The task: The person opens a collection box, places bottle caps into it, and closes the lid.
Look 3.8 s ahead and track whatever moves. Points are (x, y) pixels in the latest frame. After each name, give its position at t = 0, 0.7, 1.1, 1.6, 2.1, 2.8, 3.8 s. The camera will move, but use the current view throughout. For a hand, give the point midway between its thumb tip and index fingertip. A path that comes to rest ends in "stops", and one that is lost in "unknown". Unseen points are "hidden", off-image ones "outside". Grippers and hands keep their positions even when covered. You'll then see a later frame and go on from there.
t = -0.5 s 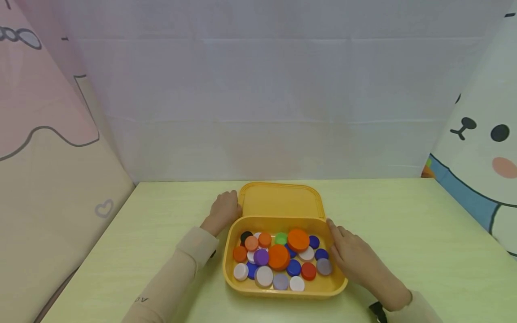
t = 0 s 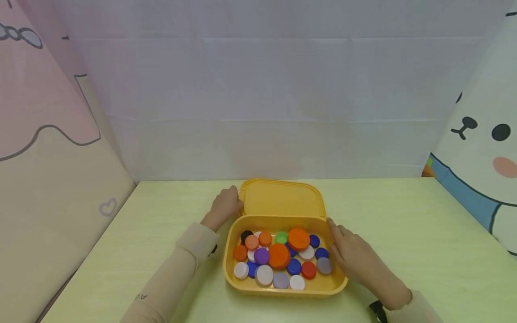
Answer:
yellow plastic lid: (282, 199) (282, 198) (282, 196) (280, 192) (280, 189) (279, 183) (283, 185)
left hand: (235, 203) (240, 201) (238, 196) (236, 194) (233, 192) stops
right hand: (329, 232) (329, 232) (329, 232) (329, 232) (329, 221) (329, 188) (332, 189)

